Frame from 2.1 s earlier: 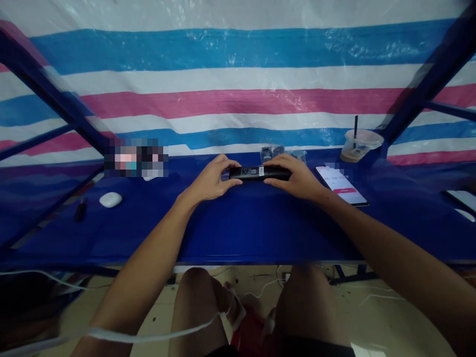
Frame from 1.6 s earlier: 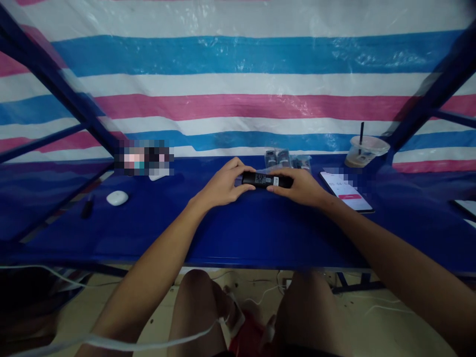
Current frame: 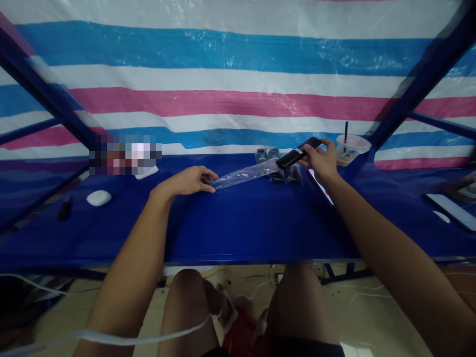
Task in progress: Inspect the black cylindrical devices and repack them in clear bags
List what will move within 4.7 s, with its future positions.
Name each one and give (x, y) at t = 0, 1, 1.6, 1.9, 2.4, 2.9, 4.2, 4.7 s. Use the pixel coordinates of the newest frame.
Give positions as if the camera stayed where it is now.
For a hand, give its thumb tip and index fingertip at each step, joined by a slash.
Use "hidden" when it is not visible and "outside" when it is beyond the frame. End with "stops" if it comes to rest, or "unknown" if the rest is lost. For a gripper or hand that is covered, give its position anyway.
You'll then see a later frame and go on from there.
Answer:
black remote-like device with white label: (299, 153) (287, 158) (281, 161) (275, 164) (264, 169) (252, 177) (240, 215) (235, 220)
clear plastic sleeve bag: (245, 175) (251, 174) (252, 175) (254, 175) (253, 176) (252, 177) (240, 213) (238, 215)
left hand: (217, 192)/(219, 179) (224, 192)/(225, 178) (228, 193)/(227, 179) (229, 193)/(227, 180) (229, 193)/(228, 180) (229, 193)/(228, 181) (253, 181)/(253, 189) (254, 184)/(253, 188)
right hand: (305, 147)/(318, 139) (286, 153)/(305, 139) (282, 158)/(295, 143) (280, 159)/(289, 146) (281, 157)/(283, 159) (277, 162)/(278, 166) (262, 178)/(263, 169) (265, 168)/(267, 162)

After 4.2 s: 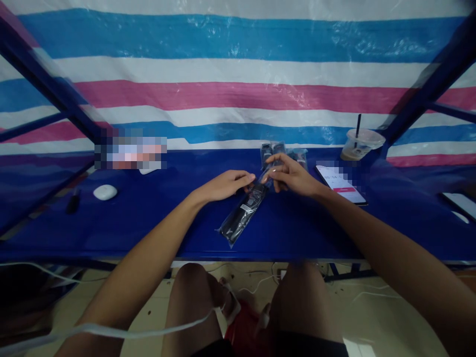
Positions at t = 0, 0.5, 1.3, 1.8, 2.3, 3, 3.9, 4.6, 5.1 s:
black remote-like device with white label: (244, 211) (239, 217) (256, 206) (253, 209) (254, 211) (258, 210) (261, 207) (256, 194) (253, 179)
clear plastic sleeve bag: (244, 209) (242, 212) (256, 204) (253, 209) (254, 211) (258, 210) (261, 207) (256, 191) (254, 176)
left hand: (258, 176)/(257, 185) (259, 180)/(257, 184) (257, 173)/(258, 169) (255, 173)/(255, 172) (253, 179)/(252, 181) (254, 180)/(253, 184) (251, 177)/(252, 179) (259, 180)/(260, 165) (259, 191)/(263, 164)
right hand: (267, 173)/(268, 164) (271, 164)/(272, 157) (265, 166)/(261, 168) (262, 175)/(257, 171) (265, 176)/(261, 177) (256, 191)/(263, 179) (255, 191)/(259, 176) (260, 174)/(266, 162) (265, 167)/(269, 157)

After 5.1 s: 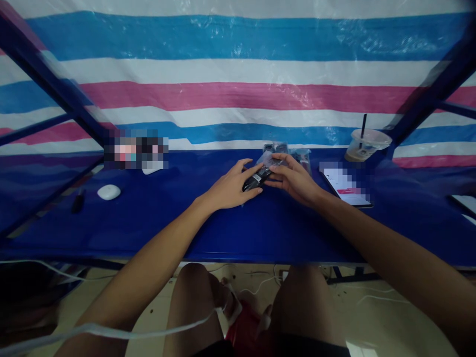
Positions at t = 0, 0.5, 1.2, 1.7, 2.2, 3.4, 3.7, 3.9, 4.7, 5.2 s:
black remote-like device with white label: (255, 179) (248, 165) (241, 168) (248, 161) (241, 157) (245, 151) stops
clear plastic sleeve bag: (257, 177) (253, 162) (243, 165) (249, 159) (243, 155) (247, 150) stops
black remote-like device with white label: (302, 161) (299, 164) (296, 167) (274, 173) (272, 172) (255, 175) (253, 177) (250, 179) (244, 167) (247, 169)
clear plastic sleeve bag: (303, 159) (300, 161) (298, 163) (276, 168) (273, 169) (260, 174) (259, 176) (258, 176) (253, 165) (257, 167)
bagged black device: (269, 154) (269, 154) (269, 154) (255, 162) (254, 159) (259, 153) stops
bagged black device: (282, 150) (282, 150) (282, 150) (263, 167) (263, 165) (259, 162) stops
left hand: (261, 192)/(265, 165) (246, 175)/(246, 160) (241, 178)/(249, 166) (249, 181)/(252, 155) (261, 180)/(259, 158) (242, 187)/(242, 173) (241, 187)/(244, 176) (236, 189)/(241, 180) (224, 183)/(230, 170) (228, 184)/(235, 171)
right hand: (268, 167)/(271, 157) (280, 154)/(281, 147) (292, 180)/(281, 161) (275, 189)/(262, 167) (287, 168)/(276, 156) (280, 160)/(282, 166) (277, 157)/(280, 165) (280, 159)/(282, 166) (294, 145)/(292, 152) (286, 150)/(277, 166)

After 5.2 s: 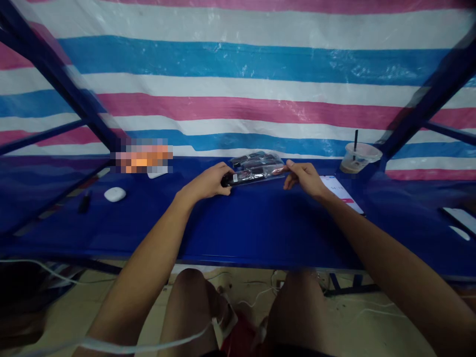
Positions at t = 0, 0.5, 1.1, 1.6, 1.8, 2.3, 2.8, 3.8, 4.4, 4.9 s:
black remote-like device with white label: (248, 177) (253, 181) (291, 161) (295, 194) (286, 202) (263, 175) (264, 175) (254, 173) stops
clear plastic sleeve bag: (257, 175) (258, 180) (254, 177) (253, 182) stops
left hand: (229, 190)/(236, 178) (238, 192)/(245, 174) (237, 189)/(239, 177) (249, 193)/(252, 168) (266, 203)/(273, 183) (245, 182)/(247, 166) (245, 185)/(247, 170) (236, 181)/(236, 168) stops
right hand: (285, 160)/(276, 174) (287, 159)/(271, 179) (308, 152)/(313, 146) (277, 173)/(281, 170) (266, 191)/(272, 186) (277, 179)/(274, 172) (277, 175)/(278, 170) (277, 180)/(274, 165) (279, 176)/(277, 166) (283, 229)/(274, 205)

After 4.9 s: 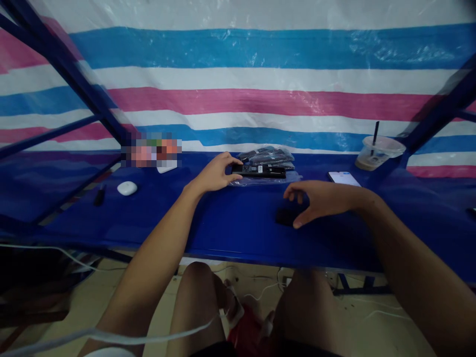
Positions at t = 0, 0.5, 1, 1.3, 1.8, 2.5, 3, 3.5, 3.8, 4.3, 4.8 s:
black remote-like device with white label: (260, 171) (257, 171) (256, 169) (256, 170) (255, 168) (255, 168) (255, 168) (255, 167) (259, 166) (267, 169) (274, 173)
small black battery cover: (286, 216) (292, 195) (301, 171) (294, 168) (294, 167) (291, 169) (291, 170) (290, 167) (293, 166) (288, 169) hidden
left hand: (242, 178)/(243, 165) (239, 177)/(242, 164) (238, 175)/(239, 161) (237, 175)/(238, 161) (237, 173)/(238, 161) (237, 175)/(238, 162) (237, 175)/(238, 162) (236, 174)/(238, 162) (239, 174)/(241, 161) (252, 176)/(250, 162) (259, 181)/(262, 164)
right hand: (293, 226)/(284, 202) (290, 206)/(290, 201) (289, 176)/(297, 177) (291, 178)/(294, 161) (291, 177)/(291, 162) (292, 179)/(288, 163) (292, 180)/(288, 165) (292, 176)/(289, 161) (295, 159)/(291, 163) (288, 160)/(293, 168) (280, 170)/(288, 176)

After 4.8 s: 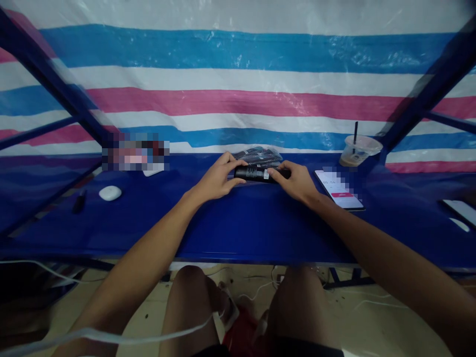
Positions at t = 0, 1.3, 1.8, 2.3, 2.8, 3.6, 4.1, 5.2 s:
black remote-like device with white label: (262, 174) (307, 159) (306, 161) (295, 160) (287, 161) (264, 181) (256, 193) (249, 210)
clear plastic sleeve bag: (255, 182) (253, 179) (254, 179) (253, 177) (253, 177) (245, 211) (245, 221) (246, 215)
left hand: (247, 182)/(249, 166) (235, 189)/(234, 175) (235, 189)/(234, 177) (235, 189)/(235, 177) (239, 191)/(238, 178) (257, 177)/(259, 183) (256, 176)/(257, 177) (254, 169)/(253, 171)
right hand: (268, 171)/(275, 176) (309, 154)/(323, 138) (305, 155)/(318, 142) (298, 157)/(313, 143) (286, 160)/(304, 144) (271, 164)/(274, 156) (266, 169)/(262, 163) (265, 171)/(264, 169)

